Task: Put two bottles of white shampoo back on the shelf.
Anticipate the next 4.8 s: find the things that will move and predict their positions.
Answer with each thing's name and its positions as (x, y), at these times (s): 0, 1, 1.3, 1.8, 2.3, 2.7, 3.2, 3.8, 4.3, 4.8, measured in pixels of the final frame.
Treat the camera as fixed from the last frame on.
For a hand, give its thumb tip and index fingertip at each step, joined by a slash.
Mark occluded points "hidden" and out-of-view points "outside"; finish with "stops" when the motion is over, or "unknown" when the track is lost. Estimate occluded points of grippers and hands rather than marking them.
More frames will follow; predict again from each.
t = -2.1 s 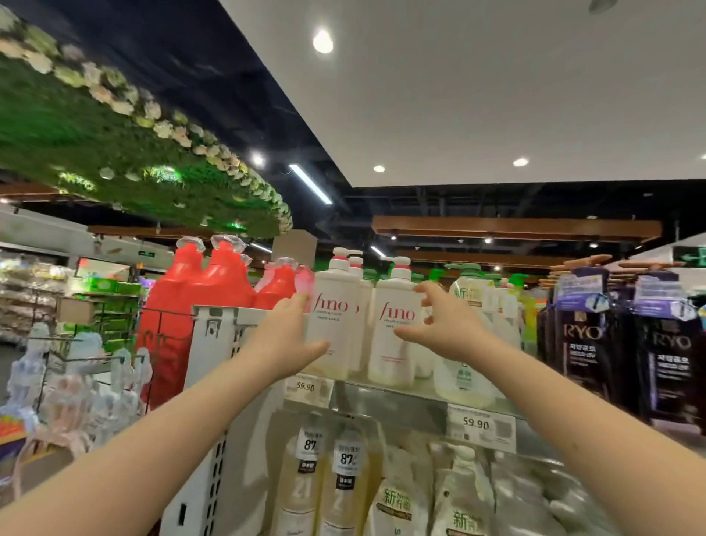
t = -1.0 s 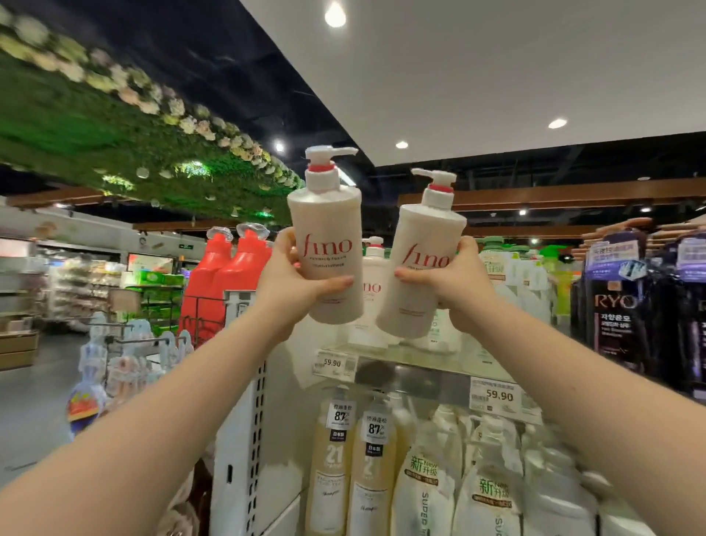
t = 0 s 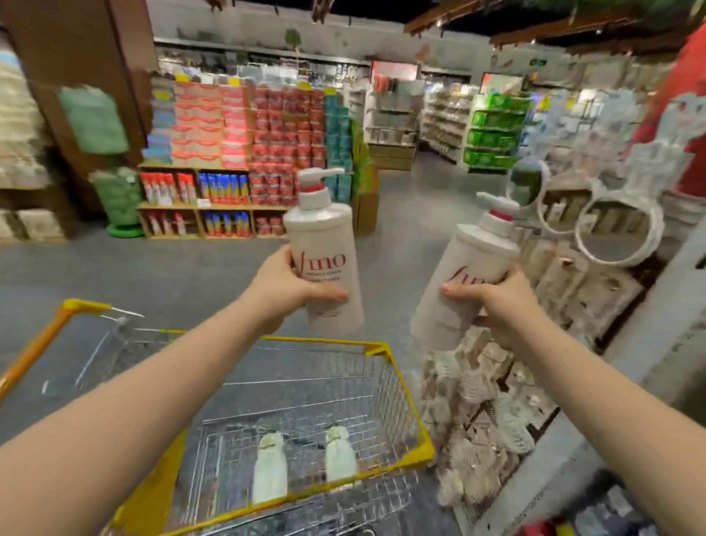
white fino pump bottle: (324, 263) (272, 455) (297, 473) (300, 476) (293, 479) (293, 479) hidden hidden hidden hidden
white fino pump bottle: (463, 282) (355, 434) (364, 451) (364, 458) (363, 461) (363, 461) hidden hidden hidden hidden
left hand: (349, 300)/(327, 262) (285, 456)/(275, 449) (311, 470)/(296, 470) (304, 466)/(296, 473) (302, 425)/(294, 427) (361, 352)/(357, 350) (669, 248)/(659, 233) outside outside outside
right hand: (442, 293)/(464, 266) (340, 437)/(353, 427) (351, 452)/(361, 443) (354, 460)/(367, 449) (353, 426)/(369, 424) (396, 359)/(409, 362) outside outside unknown

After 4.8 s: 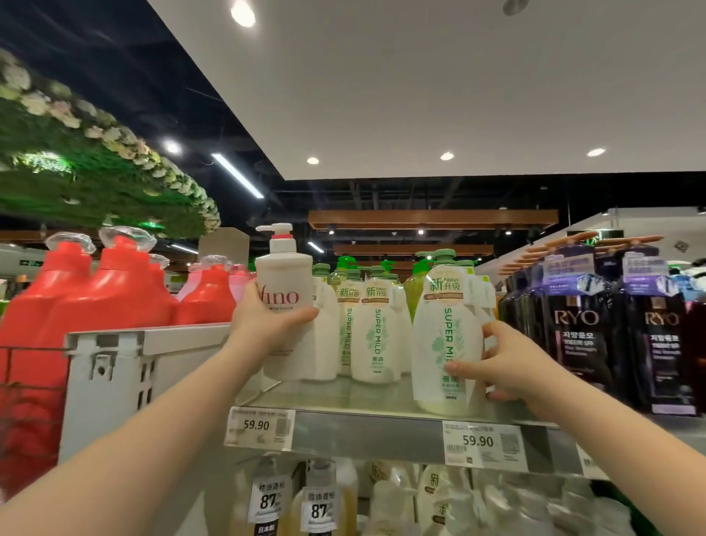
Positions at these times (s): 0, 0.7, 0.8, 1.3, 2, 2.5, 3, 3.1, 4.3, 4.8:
white fino pump bottle: (285, 309) (257, 307) (256, 315) (237, 335) (255, 338) (255, 342) (242, 339) (238, 339) (424, 320) (432, 338)
Super Mild bottle with green pump: (376, 332) (333, 332) (326, 330) (312, 331) (329, 334) (329, 334) hidden hidden hidden hidden
Super Mild bottle with green pump: (447, 337) (447, 337) (447, 337) (447, 337) (475, 337) (437, 337) (329, 336) (321, 335) (300, 329) (300, 329)
left hand: (318, 310)/(279, 288) (295, 306)/(258, 279) (296, 314)/(256, 286) (280, 340)/(242, 303) (297, 346)/(261, 309) (296, 346)/(257, 310) (285, 343)/(250, 310) (282, 343)/(246, 310) (465, 318)/(410, 294) (407, 294)/(403, 319)
right hand: (442, 372)/(462, 340) (326, 357)/(356, 334) (319, 354)/(353, 329) (319, 360)/(343, 347) (456, 347)/(495, 306) (417, 352)/(438, 328) (330, 365)/(342, 328) (317, 364)/(332, 327) (531, 334)/(513, 310) (494, 354)/(478, 333)

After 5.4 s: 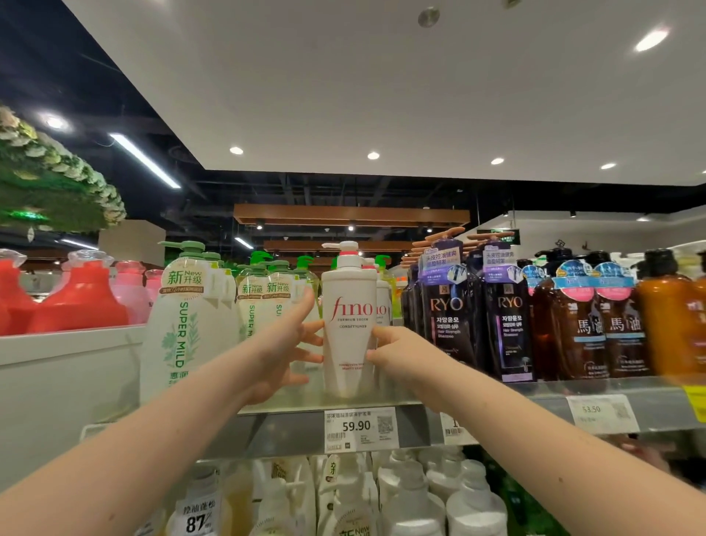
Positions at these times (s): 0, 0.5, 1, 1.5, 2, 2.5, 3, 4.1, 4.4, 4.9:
white fino pump bottle: (350, 328) (374, 325) (386, 326) stops
left hand: (314, 290)/(335, 328) (345, 285)/(361, 321) (285, 275)/(317, 317) unknown
right hand: (369, 357)/(352, 340) (381, 347)/(376, 341) (359, 350)/(362, 311) unknown

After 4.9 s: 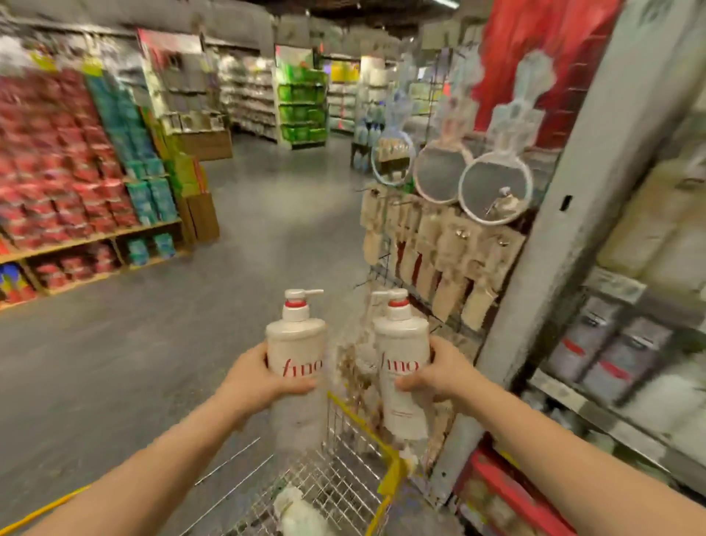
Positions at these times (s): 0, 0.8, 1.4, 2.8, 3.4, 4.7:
white fino pump bottle: (298, 376) outside outside outside outside hidden
white fino pump bottle: (404, 370) outside outside outside outside hidden
left hand: (317, 388)/(298, 362) outside outside outside outside (359, 266)/(353, 257)
right hand: (396, 388)/(407, 351) outside outside outside outside (416, 260)/(421, 248)

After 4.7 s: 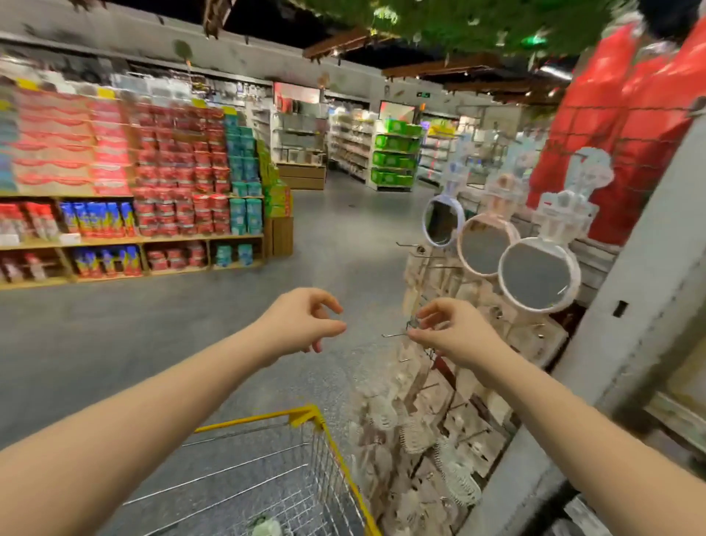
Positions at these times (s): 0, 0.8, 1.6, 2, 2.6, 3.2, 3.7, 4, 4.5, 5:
Super Mild bottle with green pump: hidden outside outside outside (237, 411) (508, 300) outside outside outside outside
Super Mild bottle with green pump: hidden outside outside outside (313, 427) (647, 362) outside hidden outside outside
left hand: (344, 327)/(342, 316) (172, 528)/(165, 531) outside outside (242, 436)/(240, 403) (513, 335)/(502, 280) outside outside outside outside
right hand: (403, 334)/(414, 323) (267, 527)/(279, 518) outside outside (294, 443)/(319, 418) (609, 384)/(630, 335) outside outside outside outside

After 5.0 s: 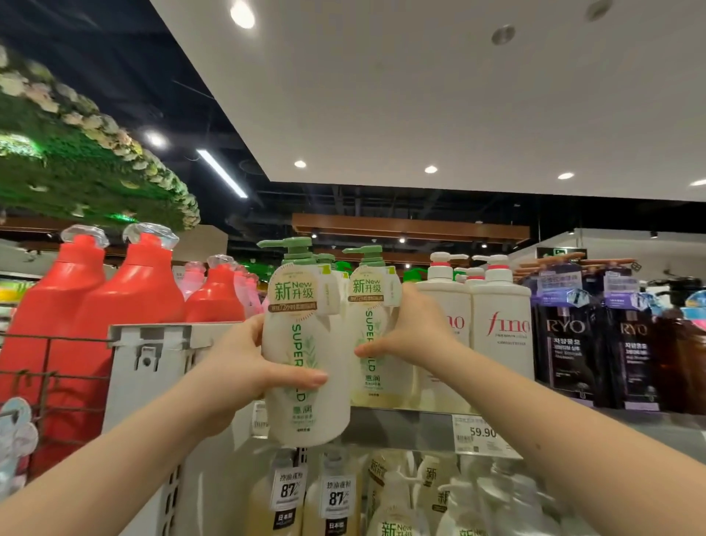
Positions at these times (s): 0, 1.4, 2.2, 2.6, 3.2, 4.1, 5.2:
Super Mild bottle with green pump: (306, 351) (303, 372) (294, 355) (331, 322) (375, 309) (374, 334) (376, 335)
left hand: (321, 387)/(310, 331) (315, 410)/(309, 352) (308, 395)/(297, 329) (346, 350)/(333, 308) (393, 324)/(369, 278) (386, 319)/(371, 307) (353, 331)/(295, 306)
right hand: (350, 351)/(385, 302) (376, 371)/(364, 306) (365, 332)/(364, 287) (379, 379)/(382, 324) (378, 360)/(398, 320) (373, 372)/(394, 340) (379, 365)/(399, 356)

